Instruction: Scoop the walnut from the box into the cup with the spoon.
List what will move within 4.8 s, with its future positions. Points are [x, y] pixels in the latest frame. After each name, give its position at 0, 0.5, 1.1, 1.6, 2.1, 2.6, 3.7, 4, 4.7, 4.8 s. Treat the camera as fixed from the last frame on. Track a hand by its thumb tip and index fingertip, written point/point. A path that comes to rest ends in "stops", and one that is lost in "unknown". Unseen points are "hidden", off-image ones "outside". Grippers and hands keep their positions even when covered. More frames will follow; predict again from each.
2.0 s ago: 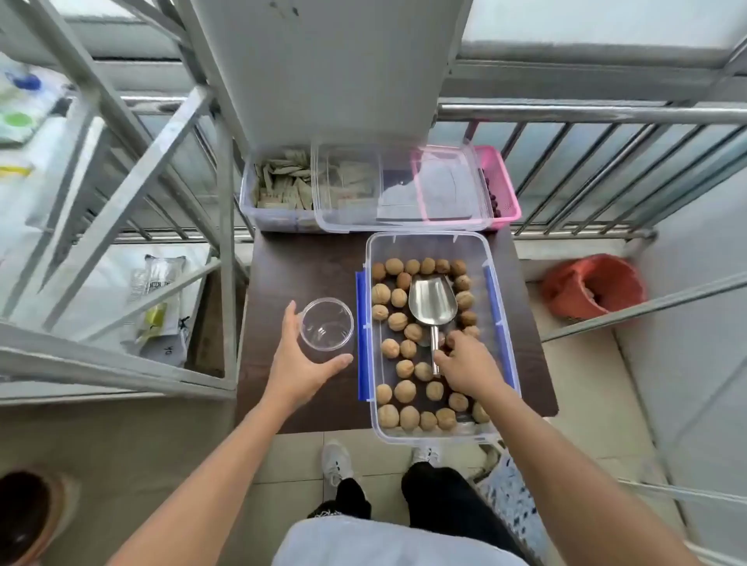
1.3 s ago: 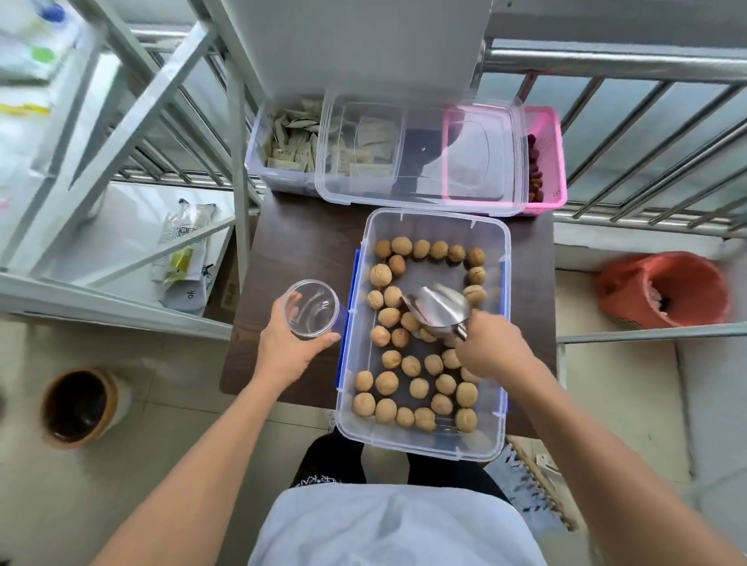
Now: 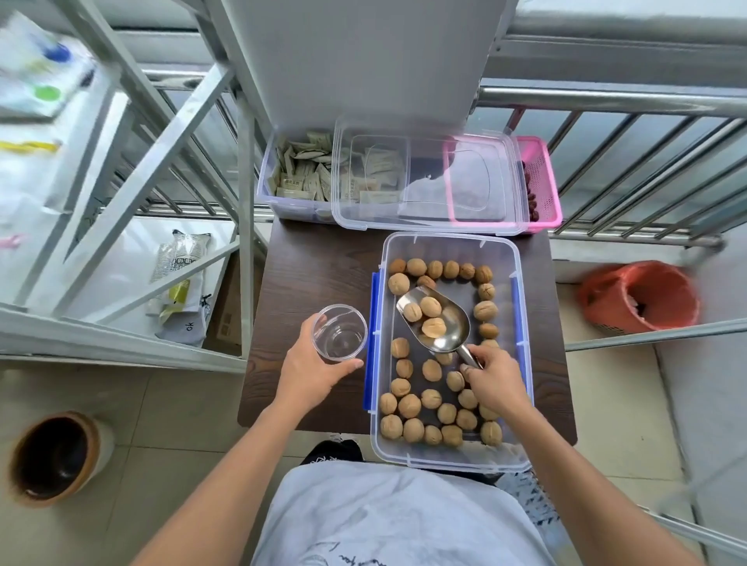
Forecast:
clear plastic cup: [338, 334] [343, 329] [344, 335] [340, 330] [341, 334] [343, 333] [345, 320] [345, 322] stops
metal scoop: [438, 323] [411, 324] [416, 315] [462, 348] [434, 349] [426, 321] [414, 319] [450, 293] [421, 357] [420, 353]
three walnuts: [426, 316] [401, 317] [342, 343] [327, 332] [338, 344] [341, 342] hidden hidden hidden hidden
tan walnut: [399, 348] [399, 348] [399, 348] [399, 348] [395, 340] [397, 298] [342, 316] [341, 318] hidden hidden
tan walnut: [404, 368] [404, 368] [404, 368] [404, 368] [404, 368] [404, 368] [404, 368] [404, 368] [388, 354] [387, 350]
left hand: [361, 362]/[328, 313] [373, 353]/[328, 303] [371, 359]/[344, 315] [361, 356]/[331, 310] [367, 366]/[336, 315] [369, 364]/[343, 317] [373, 346]/[344, 300] [370, 349]/[338, 302] [368, 357]/[337, 310] [367, 353]/[335, 309]
right hand: [466, 366]/[454, 362] [469, 363]/[454, 359] [478, 351]/[464, 326] [491, 358]/[489, 365] [468, 361]/[469, 368] [455, 349]/[445, 347] [475, 326]/[475, 327] [502, 309]/[490, 313] [465, 368]/[456, 368] [468, 363]/[454, 359]

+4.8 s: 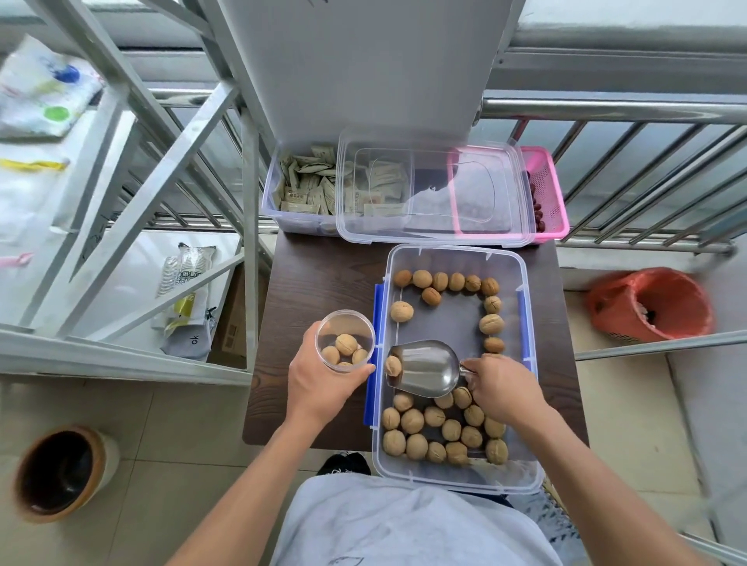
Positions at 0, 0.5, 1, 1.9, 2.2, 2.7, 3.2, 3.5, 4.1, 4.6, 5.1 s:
metal scoop: [427, 369] [430, 362] [437, 347] [416, 328] [434, 312] [458, 377] [423, 387] [424, 381] [452, 340] [412, 342] [456, 277]
tan walnut: [393, 366] [392, 362] [395, 343] [345, 337] [346, 337] hidden hidden hidden hidden hidden hidden
tan walnut: [403, 401] [403, 401] [403, 401] [403, 401] [403, 401] [403, 401] [390, 380] [387, 380] [418, 326] [394, 356] [358, 342]
left hand: [374, 370]/[341, 325] [369, 362]/[332, 316] [365, 362]/[325, 315] [377, 364]/[348, 321] [375, 368]/[342, 320] [374, 355]/[331, 310] [376, 362]/[338, 318] [375, 361]/[332, 314] [378, 362]/[337, 316] [377, 367]/[337, 316] [379, 359]/[334, 308]
right hand: [477, 379]/[462, 374] [477, 375]/[469, 369] [490, 361]/[475, 343] [476, 335]/[462, 323] [494, 332]/[481, 315] [498, 382]/[499, 393] [472, 393]/[464, 388] [479, 395]/[468, 389] [509, 356]/[496, 346] [465, 353]/[467, 356] [497, 320]/[491, 315]

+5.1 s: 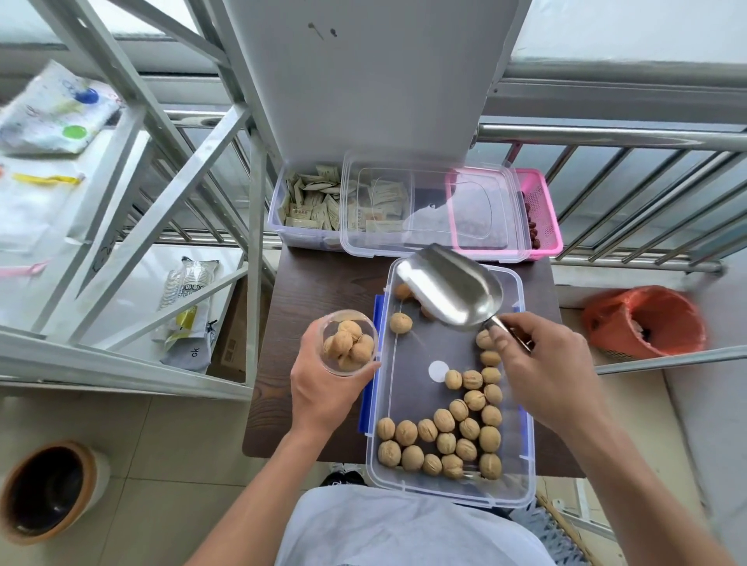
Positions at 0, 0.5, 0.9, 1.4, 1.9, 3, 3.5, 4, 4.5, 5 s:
clear plastic cup: [348, 343] [320, 333] [346, 335] [346, 334] [343, 335] [346, 331] [351, 334] [352, 333] [337, 315] [338, 324]
metal scoop: [455, 288] [470, 369] [466, 362] [457, 331] [445, 318] [453, 304] [421, 330] [427, 306] [459, 357] [461, 352]
pair of walnuts: [427, 301] [427, 301] [427, 301] [427, 301] [429, 296] [434, 280] [381, 315] [352, 327] [342, 322] [345, 328]
left hand: [380, 368]/[337, 318] [358, 350]/[308, 311] [376, 359]/[333, 308] [379, 360]/[339, 313] [375, 363]/[339, 315] [380, 358]/[340, 311] [383, 357]/[348, 311] [383, 357]/[343, 310] [372, 337]/[324, 302] [372, 347]/[326, 308]
right hand: [495, 329]/[489, 325] [493, 390]/[492, 401] [484, 392]/[484, 401] [471, 355]/[470, 365] [459, 341]/[457, 345] [482, 342]/[471, 345] [475, 349]/[480, 357] [479, 333]/[473, 336] [486, 371]/[492, 387] [485, 371]/[482, 384]

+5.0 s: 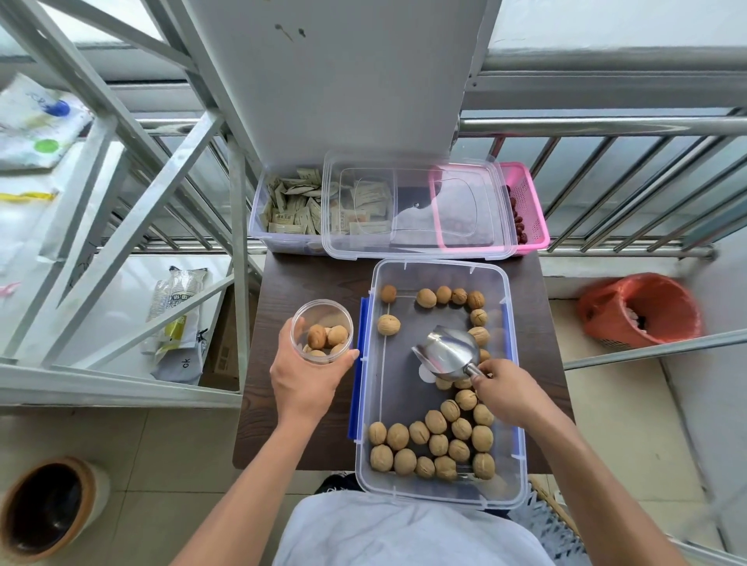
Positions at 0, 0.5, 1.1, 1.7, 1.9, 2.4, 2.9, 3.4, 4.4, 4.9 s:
clear plastic cup: [321, 331] [323, 334] [324, 336] [313, 334] [316, 334] [324, 336] [335, 347] [335, 349] [335, 338] [334, 335]
metal scoop: [448, 354] [445, 321] [423, 314] [418, 313] [423, 306] [441, 317] [412, 332] [399, 350] [463, 345] [455, 316]
pair of walnuts: [407, 296] [407, 296] [397, 293] [397, 293] [411, 292] [443, 325] [412, 334] [329, 351] [336, 347] [337, 341]
left hand: [357, 354]/[308, 316] [358, 355]/[309, 317] [359, 357]/[310, 321] [349, 353]/[299, 319] [352, 354]/[300, 319] [360, 360]/[311, 318] [367, 368]/[339, 331] [367, 371]/[334, 332] [369, 365]/[332, 323] [368, 362]/[325, 318]
right hand: [473, 372]/[471, 385] [470, 343]/[468, 349] [448, 336]/[445, 346] [439, 347]/[443, 359] [444, 345]/[447, 360] [468, 356]/[471, 370] [468, 359]/[477, 380] [456, 366]/[489, 387] [484, 364]/[494, 386] [463, 342]/[458, 362]

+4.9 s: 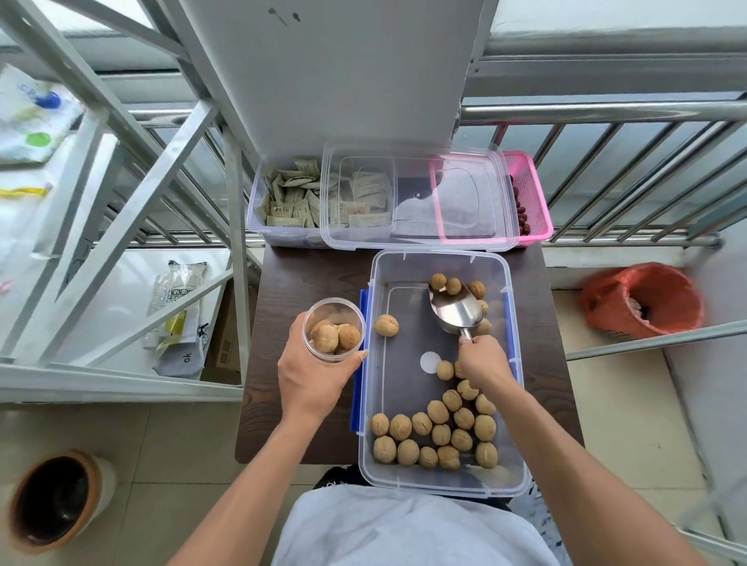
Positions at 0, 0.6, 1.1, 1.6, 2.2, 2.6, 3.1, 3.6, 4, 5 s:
clear plastic cup: [334, 330] [336, 330] [335, 332] [333, 336] [310, 328] [310, 330] [326, 330] [330, 333] stops
metal scoop: [456, 309] [442, 303] [428, 298] [391, 337] [430, 309] [445, 334] [467, 344] [464, 336] [472, 323] [424, 312]
pair of walnuts: [446, 284] [432, 281] [412, 288] [341, 332] [312, 324] hidden hidden hidden hidden hidden
pair of walnuts: [479, 298] [479, 298] [479, 298] [479, 298] [479, 298] [479, 298] [479, 298] [479, 298] [479, 298] [397, 289]
left hand: [368, 357]/[325, 314] [368, 357]/[333, 318] [370, 356]/[334, 320] [365, 356]/[339, 326] [354, 353]/[308, 316] [350, 352]/[299, 314] [362, 356]/[315, 314] [368, 358]/[325, 318] [367, 358]/[327, 314] [369, 360]/[332, 315]
right hand: [464, 336]/[460, 356] [459, 338]/[458, 357] [476, 327]/[480, 347] [446, 341]/[483, 363] [485, 320]/[512, 355] [483, 341]/[512, 373] [489, 359]/[493, 357] [462, 361]/[465, 356] [470, 346]/[471, 345] [457, 361]/[448, 356]

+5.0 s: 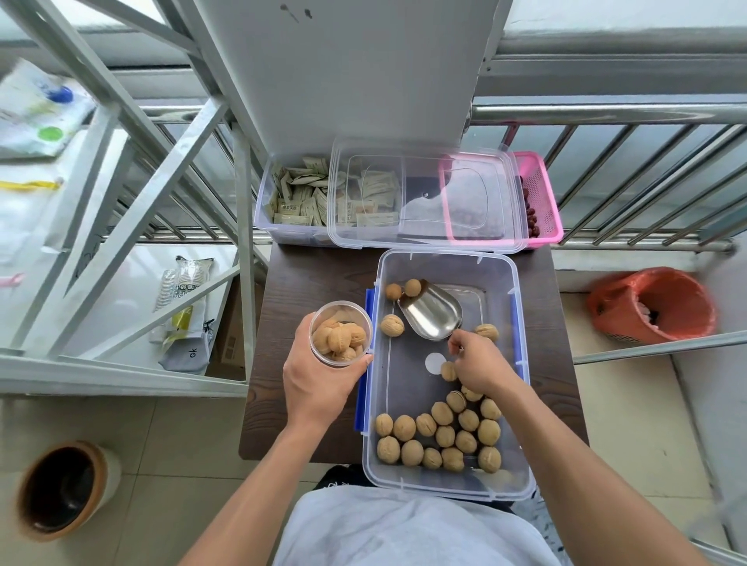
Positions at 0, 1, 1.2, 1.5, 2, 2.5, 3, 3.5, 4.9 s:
metal scoop: [431, 313] [429, 302] [430, 304] [413, 317] [387, 355] [421, 323] [453, 337] [467, 355] [421, 325]
pair of walnuts: [404, 289] [432, 310] [436, 311] [419, 313] [334, 335] [331, 330] hidden hidden hidden
right hand: [463, 364]/[454, 358] [469, 353]/[463, 355] [480, 352]/[476, 349] [483, 344]/[480, 332] [452, 351]/[443, 351] [493, 331]/[483, 327] [489, 352]/[486, 344] [500, 362]/[496, 363] [449, 350]/[447, 355]

